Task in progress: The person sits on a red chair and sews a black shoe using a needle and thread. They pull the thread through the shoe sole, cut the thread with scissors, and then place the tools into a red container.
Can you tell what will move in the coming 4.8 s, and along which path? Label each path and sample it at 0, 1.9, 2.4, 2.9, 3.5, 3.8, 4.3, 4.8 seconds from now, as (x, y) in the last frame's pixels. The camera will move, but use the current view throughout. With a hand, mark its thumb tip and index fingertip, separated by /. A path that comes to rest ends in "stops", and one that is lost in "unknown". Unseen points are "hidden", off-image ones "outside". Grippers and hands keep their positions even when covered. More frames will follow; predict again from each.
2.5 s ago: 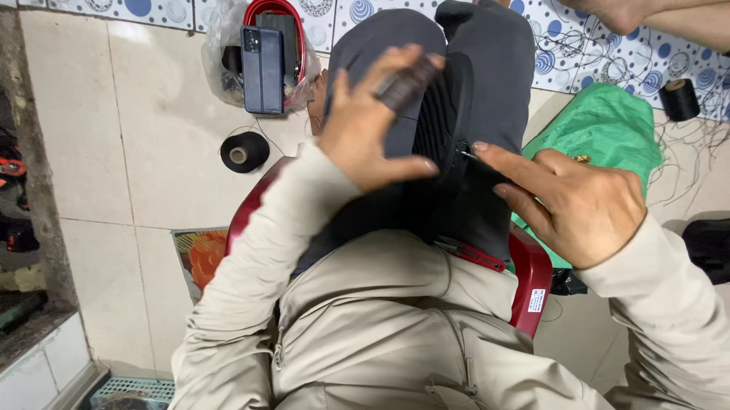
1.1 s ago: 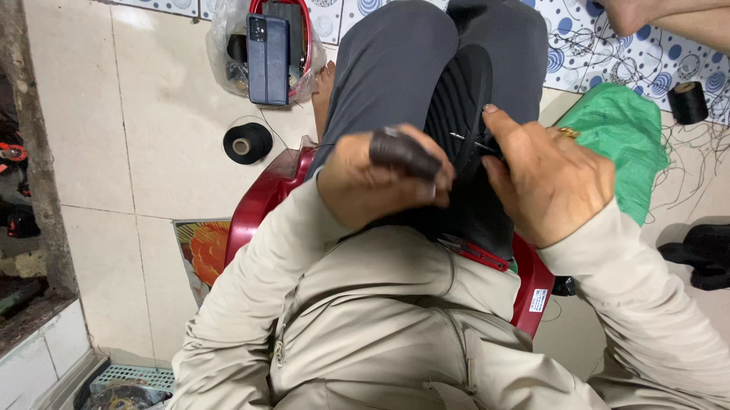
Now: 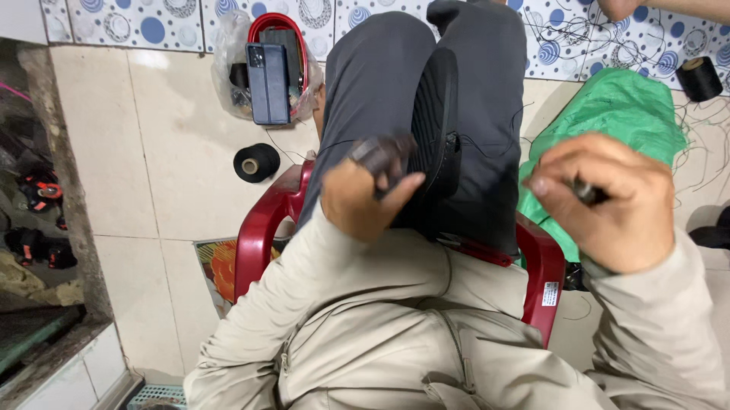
wooden-handled awl: (584, 190) (551, 224) (500, 254) (526, 211) (501, 166) (546, 168) (528, 167) (463, 148)
red thread snips: (477, 251) (477, 251) (469, 245) (499, 187) (484, 152) (512, 141) (488, 137) (463, 132)
right hand: (530, 181)/(541, 194) (520, 209)/(510, 222) (478, 253)/(481, 247) (485, 196)/(502, 171) (469, 149)/(487, 152) (509, 155)/(506, 131) (472, 151)/(500, 124) (473, 128)/(504, 141)

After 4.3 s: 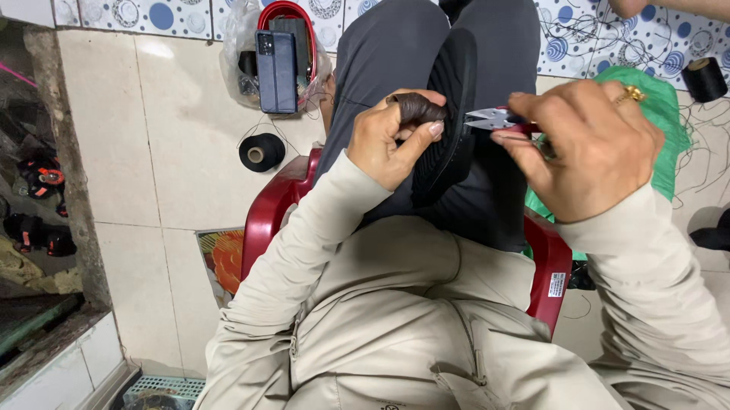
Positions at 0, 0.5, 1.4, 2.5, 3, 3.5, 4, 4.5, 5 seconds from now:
black sandal: (449, 120) (455, 109) (413, 107) outside outside outside outside outside hidden
wooden-handled awl: (545, 146) (479, 129) (532, 215) (500, 207) (505, 222) (501, 219) (509, 220) (501, 222) (526, 182)
red thread snips: (502, 121) (475, 117) (557, 156) (495, 161) (506, 180) (502, 178) (512, 179) (522, 174) (524, 165)
left hand: (438, 126)/(436, 130) (448, 124)/(445, 119) (358, 151)/(353, 119) (319, 29)/(307, 33) (253, 63)/(250, 62) (271, 76)/(265, 78) (286, 77)/(271, 78) (494, 180)/(499, 122) (487, 231)/(479, 162)
right hand: (490, 129)/(518, 104) (489, 109)/(521, 122) (543, 168)/(537, 147) (496, 169)/(475, 158) (511, 179)/(487, 164) (505, 176)/(481, 161) (519, 172)/(494, 159) (506, 178)/(498, 171) (493, 162)/(509, 149)

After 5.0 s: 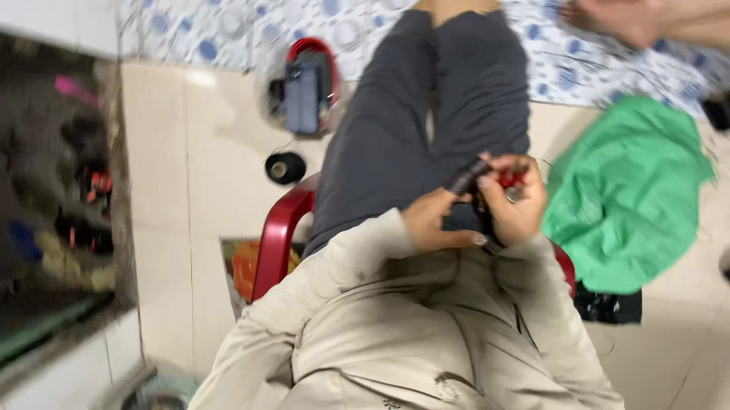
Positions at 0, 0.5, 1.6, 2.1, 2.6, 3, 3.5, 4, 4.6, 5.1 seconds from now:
wooden-handled awl: (513, 195) (508, 169) (549, 152) (432, 118) (409, 123) (410, 120) (411, 120) (411, 119) (413, 120) (420, 127)
red thread snips: (510, 179) (545, 118) (588, 103) (446, 51) (420, 76) (419, 73) (419, 74) (420, 74) (422, 74) (429, 77)
phone in blue case: (302, 98) (302, 98) (403, 160) (408, 185) stops
dark gray rubber sheet: hidden (312, 68) (312, 68) (312, 68) (325, 71) (288, 45) (307, 59) (300, 72) (306, 78) (313, 66)
keys with teal charm: hidden hidden (317, 102) (317, 102) (317, 102) (317, 102) hidden hidden hidden (304, 68)
left hand: (476, 240)/(472, 176) (335, 106)/(331, 88) (356, 177)/(353, 178) (301, 90)/(297, 82) (309, 71)/(305, 57) (280, 46)/(272, 41) (323, 82)/(323, 88) (321, 94)/(323, 90) (323, 103)/(323, 107) (298, 68)/(295, 66)
right hand: (482, 175)/(497, 164) (519, 125)/(528, 131) (581, 100)/(563, 99) (438, 64)/(437, 89) (412, 89)/(412, 89) (413, 86)/(411, 87) (413, 85)/(411, 87) (414, 85)/(413, 89) (415, 84)/(414, 88) (424, 87)/(421, 93)

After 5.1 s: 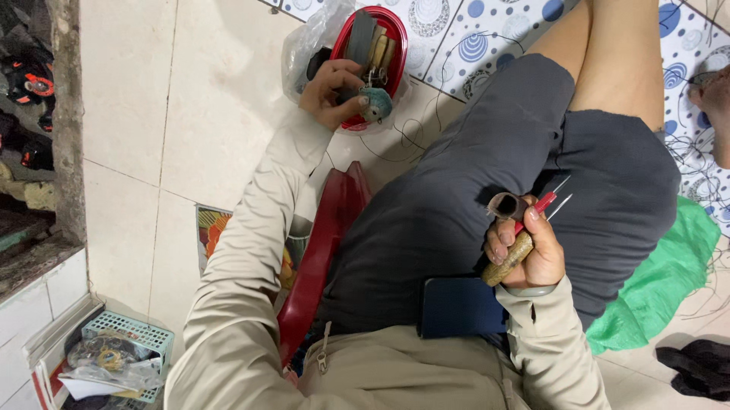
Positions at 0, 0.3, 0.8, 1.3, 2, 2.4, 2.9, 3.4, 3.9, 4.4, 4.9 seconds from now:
wooden-handled awl: (508, 260) (509, 259) (506, 260) (507, 273) (550, 294) (531, 283) (537, 286) (550, 294) (599, 326) (687, 384) (591, 317)
red thread snips: (543, 203) (543, 201) (540, 210) (465, 238) (459, 233) (454, 226) (460, 231) (463, 237) (455, 241) (498, 311) (440, 279)
keys with teal charm: (375, 104) (409, 115) (421, 119) (432, 122) stops
yellowish wax lump: hidden hidden hidden hidden hidden hidden hidden hidden hidden (703, 346) (517, 229)
left hand: (367, 98)/(361, 89) (396, 98)/(404, 97) (453, 125)/(457, 108) (490, 208)/(495, 184) (478, 214)/(487, 203) (478, 202)/(483, 192) (490, 213)/(493, 200) (493, 216)/(497, 200) (488, 221)/(491, 204) (536, 289)/(527, 279) (493, 250)/(506, 198)
right hand: (530, 211)/(524, 215) (533, 213)/(525, 201) (522, 216)/(517, 215) (479, 255)/(491, 209) (540, 298)/(540, 277) (525, 290)/(524, 272) (522, 296)/(524, 266) (527, 291)/(522, 267) (531, 293)/(533, 278) (720, 370)/outside (547, 314)/(581, 268)

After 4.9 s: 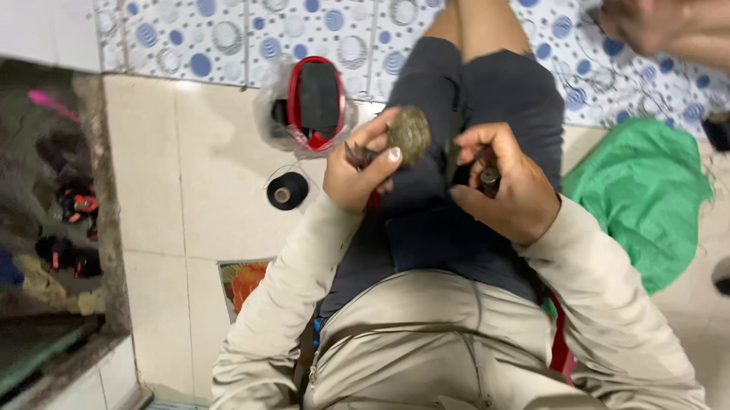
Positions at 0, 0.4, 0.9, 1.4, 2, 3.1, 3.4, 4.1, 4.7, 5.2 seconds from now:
wooden-handled awl: (488, 177) (419, 162) (426, 170) (432, 175) (320, 76) (325, 80) (330, 86) stops
red thread snips: (372, 194) (361, 180) (376, 158) hidden hidden hidden hidden hidden hidden (458, 157)
red oval container: (316, 101) (316, 101) (316, 101) (316, 101) (316, 101) (316, 101) (316, 101) (316, 101) (332, 108) (363, 47)
clear plastic bag: (274, 108) (274, 108) (274, 108) (274, 108) (274, 108) (274, 108) (274, 108) (259, 99) (273, 107) (285, 92)
yellowish wax lump: (408, 133) (391, 117) (417, 140) (427, 164) (301, 109) hidden hidden hidden (474, 192) (474, 192)
left hand: (397, 154)/(392, 115) (380, 133)/(379, 92) (405, 157)/(404, 118) (417, 194)/(418, 136) (329, 119)/(311, 119) (338, 97)/(330, 105) (345, 99)/(333, 102) (269, 114)/(254, 88) (304, 111)/(309, 98) (323, 29)/(304, 53)
right hand: (459, 190)/(462, 142) (426, 169)/(416, 134) (449, 182)/(436, 128) (441, 185)/(436, 141) (517, 141)/(542, 99) (509, 124)/(532, 87) (509, 123)/(531, 86) (519, 132)/(539, 91) (490, 109)/(492, 74) (377, 32)/(373, 12)

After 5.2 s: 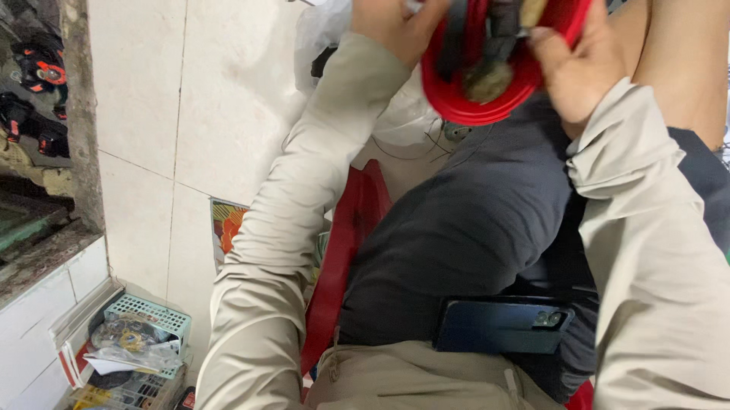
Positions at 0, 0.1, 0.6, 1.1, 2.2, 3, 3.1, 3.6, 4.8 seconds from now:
red oval container: (502, 48) (531, 42) (566, 26) outside outside stops
clear plastic bag: (365, 80) (381, 71) (322, 56) (319, 40) (418, 251) (655, 225) (663, 231) (492, 180) outside
black thread spool: (324, 63) (327, 62) (341, 58) (364, 48) (486, 399) (308, 335) (315, 354) outside outside
left hand: outside/(412, 23) outside (358, 82)/(337, 18) (363, 68)/(327, 19) (366, 185)/(403, 234) (270, 276)/(319, 190) (303, 289)/(337, 208) (252, 378)/(330, 231) outside
right hand: (537, 34)/(549, 0) (563, 40)/(570, 17) (583, 39)/(589, 13) outside outside outside outside outside outside/(398, 302)

